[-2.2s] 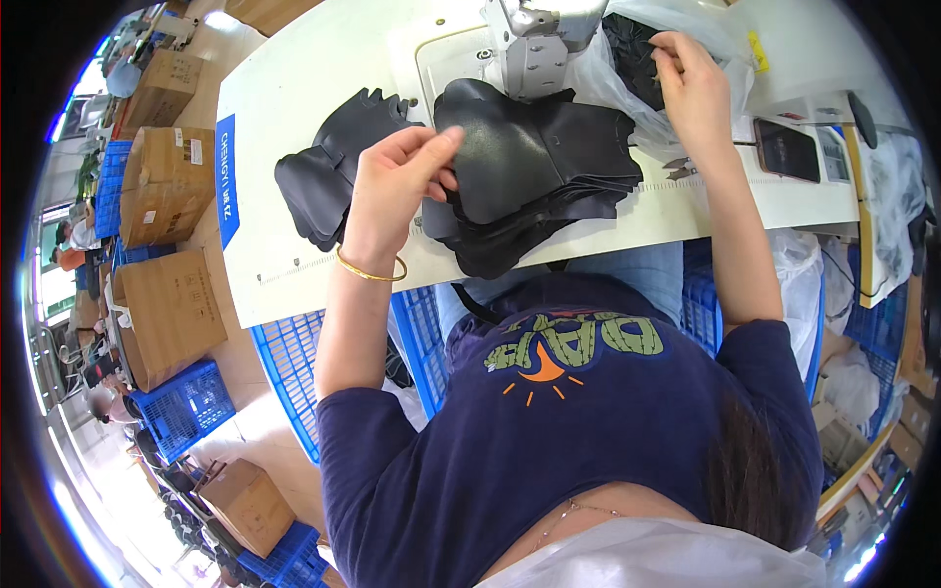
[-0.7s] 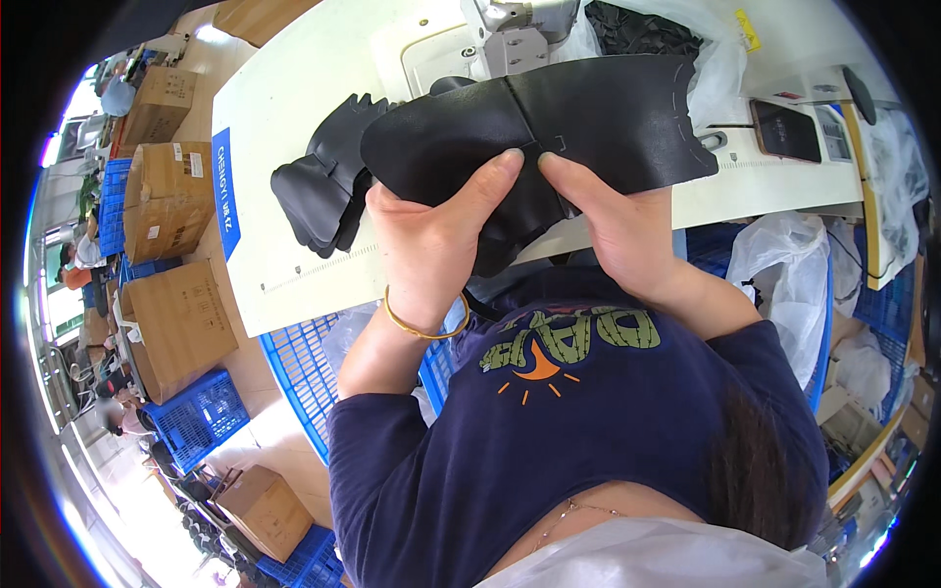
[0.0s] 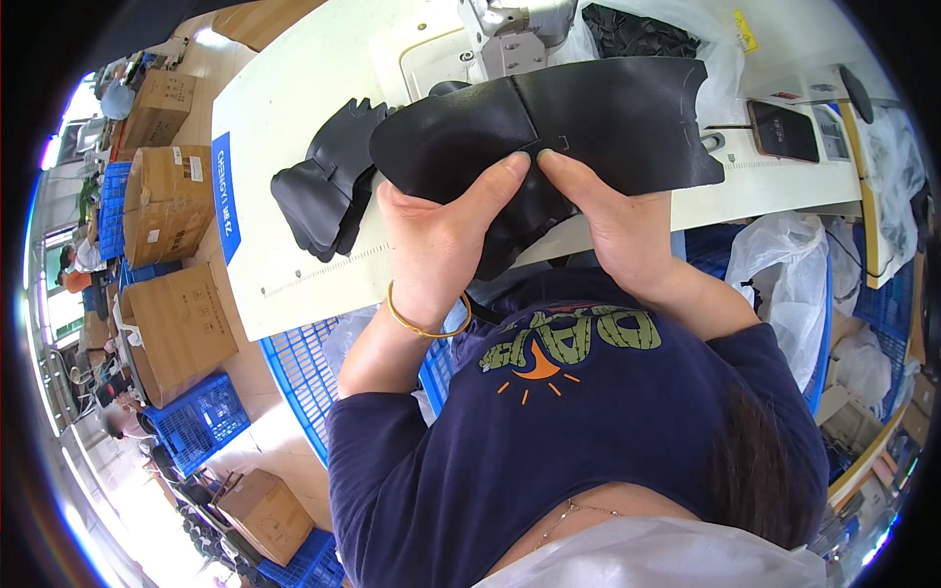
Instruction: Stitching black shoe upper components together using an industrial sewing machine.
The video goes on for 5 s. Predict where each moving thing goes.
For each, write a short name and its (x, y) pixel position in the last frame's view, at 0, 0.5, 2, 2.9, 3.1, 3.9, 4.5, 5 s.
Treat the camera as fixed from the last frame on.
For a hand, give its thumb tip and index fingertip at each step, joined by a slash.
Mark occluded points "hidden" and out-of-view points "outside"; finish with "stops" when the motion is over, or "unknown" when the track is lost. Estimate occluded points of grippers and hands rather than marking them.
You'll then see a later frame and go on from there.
black leather shoe upper: (532, 129) (522, 112) (504, 3) (517, 102) (516, 116) (522, 119) (500, 72) (493, 5)
small black strip: (532, 151) (515, 122) outside (498, 98) (516, 121) (525, 122) (503, 65) (487, 2)
left hand: (515, 161)/(504, 134) (497, 120)/(485, 95) outside (477, 111)/(477, 76) (498, 125)/(485, 78) (504, 130)/(487, 89) (485, 72)/(472, 42) (465, 0)/outside
right hand: (552, 163)/(554, 134) (602, 102)/(590, 89) outside (577, 86)/(568, 71) (570, 100)/(562, 77) (550, 123)/(553, 106) (597, 44)/(570, 61) outside

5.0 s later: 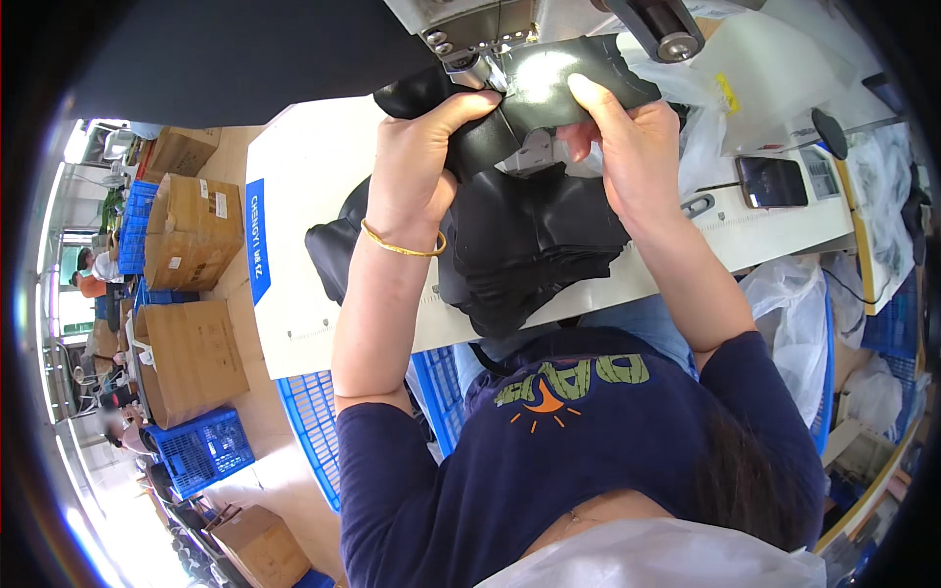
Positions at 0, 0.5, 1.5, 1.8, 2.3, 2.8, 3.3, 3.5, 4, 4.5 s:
black leather shoe upper: (509, 103) (509, 104) (511, 110) (502, 105) (348, 243) stops
black leather shoe upper: (535, 213) (535, 213) (535, 213) (535, 213) (535, 213) (535, 213) (513, 224) (512, 227) (523, 215) (540, 224)
small black strip: (504, 96) (502, 95) (496, 95) (494, 87) (346, 238) stops
small black strip: hidden hidden hidden hidden hidden hidden (521, 228) (519, 226) (524, 219) (536, 242)
left hand: (487, 97)/(479, 82) (486, 96)/(479, 78) (457, 90)/(466, 79) (414, 99)/(428, 86) (325, 249)/(288, 237) (474, 193)/(459, 176) (446, 215)/(435, 203) (457, 199)/(466, 220) (516, 221)/(511, 219) (519, 246)/(509, 226)
right hand: (578, 82)/(565, 92) (577, 84)/(564, 90) (580, 86)/(565, 98) (599, 81)/(586, 73) (639, 123)/(643, 109) (623, 133)/(606, 124) (541, 230)/(536, 232) (537, 226)/(535, 232) (538, 217)/(545, 229) (563, 251)/(557, 232)

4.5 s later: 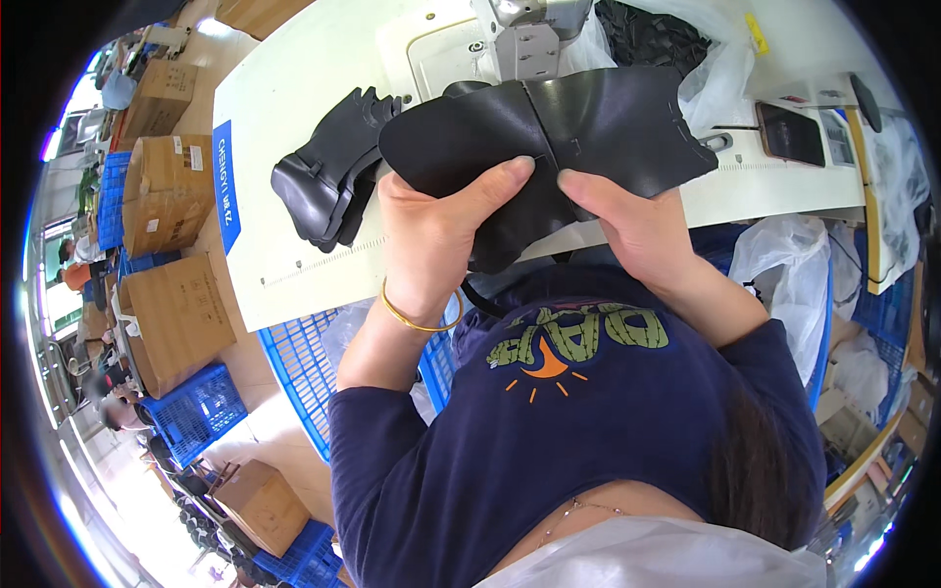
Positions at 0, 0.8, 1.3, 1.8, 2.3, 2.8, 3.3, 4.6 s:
black leather shoe upper: (544, 141) (542, 136) (541, 55) outside outside outside outside (528, 114)
small black strip: (541, 160) (538, 154) (522, 51) outside outside outside outside (535, 120)
left hand: (520, 165)/(508, 140) (523, 163)/(506, 131) (504, 56)/(496, 34) outside outside outside outside (514, 134)/(507, 96)
right hand: (574, 173)/(566, 151) (561, 167)/(558, 151) (622, 36)/(601, 66) outside outside outside outside/(581, 5) (567, 132)/(564, 107)

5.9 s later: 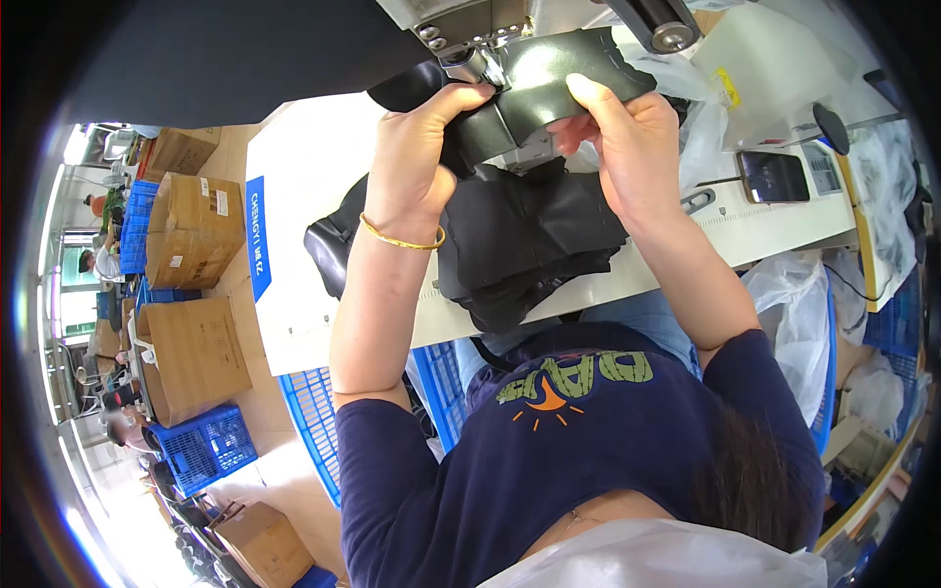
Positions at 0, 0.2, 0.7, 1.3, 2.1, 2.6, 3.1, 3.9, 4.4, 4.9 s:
black leather shoe upper: (503, 97) (503, 99) (503, 95) (505, 96) (359, 235) stops
small black strip: (498, 90) (499, 90) (492, 86) (494, 88) (352, 242) stops
left hand: (482, 89)/(476, 80) (480, 91)/(477, 81) (475, 86)/(474, 76) (397, 92)/(417, 85) (486, 207)/(449, 187) (493, 197)/(452, 189) (485, 191)/(455, 181) (507, 220)/(503, 209) (520, 241)/(508, 217) (513, 229)/(504, 206)
right hand: (579, 82)/(558, 105) (577, 82)/(556, 104) (574, 82)/(557, 110) (613, 75)/(592, 63) (635, 118)/(639, 115) (654, 109)/(657, 103) (543, 219)/(551, 228) (557, 229)/(573, 238) (552, 245)/(549, 232) (552, 239)/(551, 232)

